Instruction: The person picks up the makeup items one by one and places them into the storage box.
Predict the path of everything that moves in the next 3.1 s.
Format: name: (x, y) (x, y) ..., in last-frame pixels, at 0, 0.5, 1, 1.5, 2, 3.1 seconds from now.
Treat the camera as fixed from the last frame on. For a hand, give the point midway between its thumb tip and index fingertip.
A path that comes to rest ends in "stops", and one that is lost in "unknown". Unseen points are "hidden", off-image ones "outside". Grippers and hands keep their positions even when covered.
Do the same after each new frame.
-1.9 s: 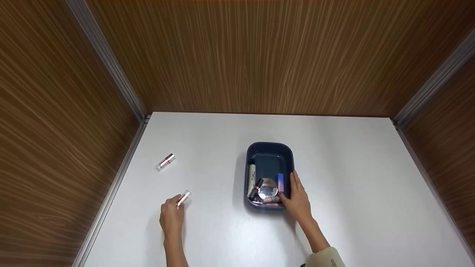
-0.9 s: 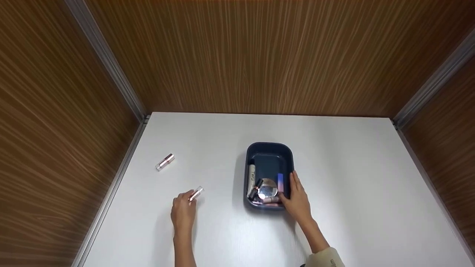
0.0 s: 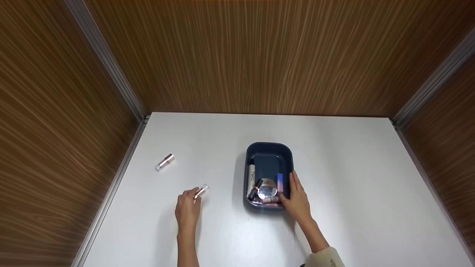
gold lipstick with clear cap: (200, 193) (205, 192) (208, 191) (213, 191) (219, 191) hidden
left hand: (203, 192) (209, 191) (212, 190) (217, 189) (222, 190) unknown

